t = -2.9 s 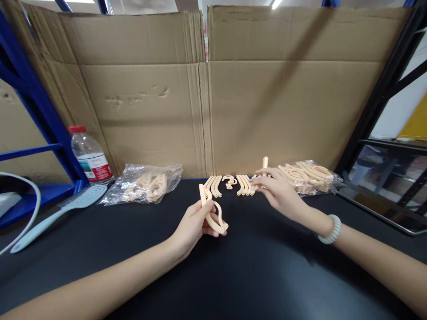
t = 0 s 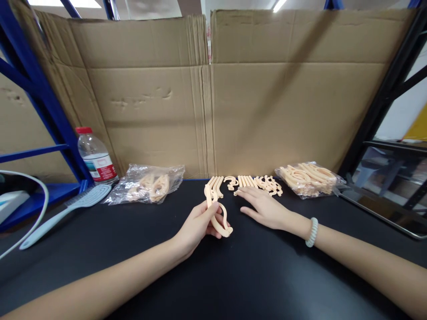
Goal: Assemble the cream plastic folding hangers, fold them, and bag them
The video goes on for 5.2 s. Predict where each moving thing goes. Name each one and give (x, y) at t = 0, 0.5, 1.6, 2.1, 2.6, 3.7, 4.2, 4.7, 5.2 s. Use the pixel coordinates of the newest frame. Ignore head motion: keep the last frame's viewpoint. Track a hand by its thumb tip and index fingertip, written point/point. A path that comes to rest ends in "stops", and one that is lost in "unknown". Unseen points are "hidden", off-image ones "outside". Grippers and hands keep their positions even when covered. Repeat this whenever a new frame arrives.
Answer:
cream hanger arm: (214, 220) (216, 224) (217, 204) (220, 222) (223, 223) (208, 235) (213, 224) (216, 223) (214, 214)
cream hanger hook: (224, 212) (226, 216) (228, 245) (214, 243) (215, 252) (230, 228) (228, 209) (244, 209) (246, 206)
cream hanger end piece: (209, 195) (215, 199) (249, 210) (255, 237) (245, 222) (271, 181) hidden hidden hidden
left hand: (222, 200)/(221, 212) (227, 205)/(225, 213) (219, 207)/(222, 209) (225, 220)/(220, 221) (227, 223)/(221, 229) (219, 200)/(218, 209) (216, 198)/(213, 204) (211, 198)/(204, 190) (231, 227)/(233, 229)
right hand: (242, 207)/(235, 194) (241, 220)/(227, 208) (245, 201)/(244, 191) (234, 217)/(235, 231) (236, 222)/(247, 236) (278, 182)/(265, 183) (241, 237)/(224, 230) (236, 238)/(236, 235) (237, 234)/(242, 234)

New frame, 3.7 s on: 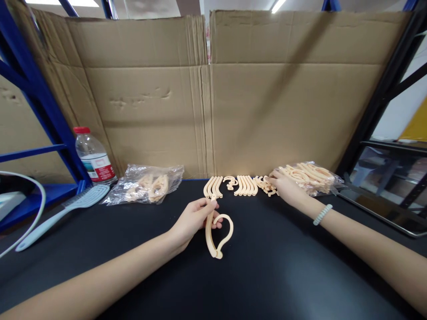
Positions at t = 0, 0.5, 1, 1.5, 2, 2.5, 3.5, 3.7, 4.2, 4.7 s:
cream hanger arm: (209, 235) (214, 224) (217, 222) (214, 214) (207, 218) (208, 209) (205, 187) stops
cream hanger hook: (230, 228) (228, 209) (244, 208) (246, 205) (244, 207) (240, 214) (243, 205) (244, 194) (228, 180) (230, 179)
left hand: (220, 200)/(219, 208) (216, 198)/(213, 204) (211, 198)/(204, 190) (231, 226)/(233, 229) (231, 230)/(229, 236) (228, 227)/(228, 233) (202, 204)/(208, 196) (201, 205)/(210, 198) (200, 206)/(210, 199) (212, 215)/(220, 200)
right hand: (277, 182)/(264, 183) (241, 236)/(224, 230) (237, 238)/(237, 234) (237, 233)/(242, 234) (236, 239)/(239, 237) (238, 218)/(235, 222) (239, 209)/(237, 209) (239, 196)/(236, 196) (227, 183)/(225, 183) (243, 204)/(234, 194)

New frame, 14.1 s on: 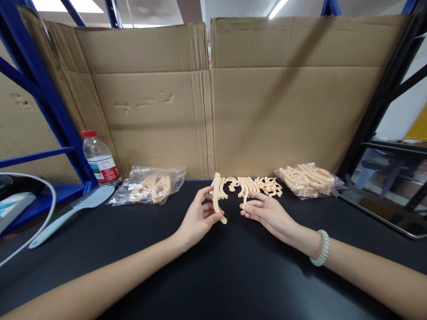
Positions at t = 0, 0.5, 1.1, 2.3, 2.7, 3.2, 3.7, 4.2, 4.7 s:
cream hanger arm: (216, 199) (209, 214) (213, 220) (214, 212) (214, 210) (207, 206) (206, 207) (207, 207) (203, 215)
cream hanger hook: (246, 196) (250, 204) (244, 204) (246, 202) (244, 199) (223, 196) (224, 196) (224, 203) (247, 231)
cream hanger arm: hidden hidden hidden hidden hidden (240, 186) (241, 186) (245, 185) (249, 181)
left hand: (226, 215)/(217, 194) (227, 216)/(223, 219) (229, 222)/(228, 226) (235, 223)/(224, 217) (235, 221)/(227, 211) (231, 215)/(227, 212) (231, 215)/(228, 214) (233, 214)/(228, 214) (234, 220)/(228, 216)
right hand: (244, 207)/(244, 195) (240, 216)/(240, 212) (238, 216)/(238, 217) (237, 217)/(240, 217) (235, 218)/(238, 219) (244, 198)/(238, 193) (243, 200)/(236, 201) (256, 180)/(251, 182) (255, 182)/(249, 185)

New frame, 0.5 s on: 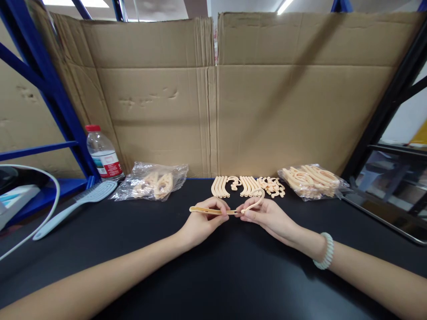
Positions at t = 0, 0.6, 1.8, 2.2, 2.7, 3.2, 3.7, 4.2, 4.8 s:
cream hanger arm: (212, 212) (216, 218) (217, 210) (217, 208) (211, 204) (209, 205) (210, 205) (206, 213) (204, 201)
cream hanger hook: (254, 204) (248, 203) (249, 201) (248, 198) (226, 195) (228, 194) (227, 202) (251, 231) (248, 203)
cream hanger arm: hidden hidden hidden hidden (244, 185) (244, 185) (249, 184) (253, 180) (242, 195)
left hand: (230, 214)/(226, 217) (233, 220)/(231, 224) (238, 222)/(227, 216) (238, 220)/(230, 209) (234, 213)/(230, 211) (234, 214)/(231, 213) (236, 213)/(231, 213) (238, 219)/(231, 214) (230, 207)/(224, 205)
right hand: (243, 215)/(244, 211) (242, 215)/(241, 216) (240, 216)/(243, 216) (239, 217)/(241, 218) (247, 197)/(241, 192) (245, 199)/(239, 200) (260, 179)/(255, 181) (259, 182)/(253, 184) (242, 210)/(239, 210)

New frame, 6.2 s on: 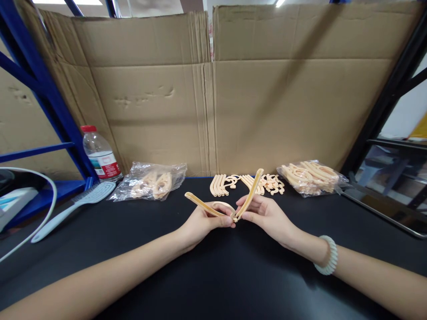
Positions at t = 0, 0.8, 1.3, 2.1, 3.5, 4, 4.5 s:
cream hanger arm: (207, 208) (206, 209) (206, 206) (205, 198) (224, 213) stops
cream hanger hook: (225, 205) (227, 207) (229, 199) (229, 190) (247, 200) stops
cream hanger arm: (250, 196) (250, 202) (245, 200) (252, 208) (265, 216) (262, 215) (263, 212)
left hand: (236, 222)/(234, 219) (235, 224)/(232, 219) (236, 220)/(230, 217) (224, 202)/(215, 203) unknown
right hand: (239, 215)/(239, 206) (238, 222)/(238, 216) (235, 222)/(235, 218) (260, 210)/(260, 203) (277, 218)/(276, 216) (279, 216)/(277, 215) (278, 212)/(276, 212)

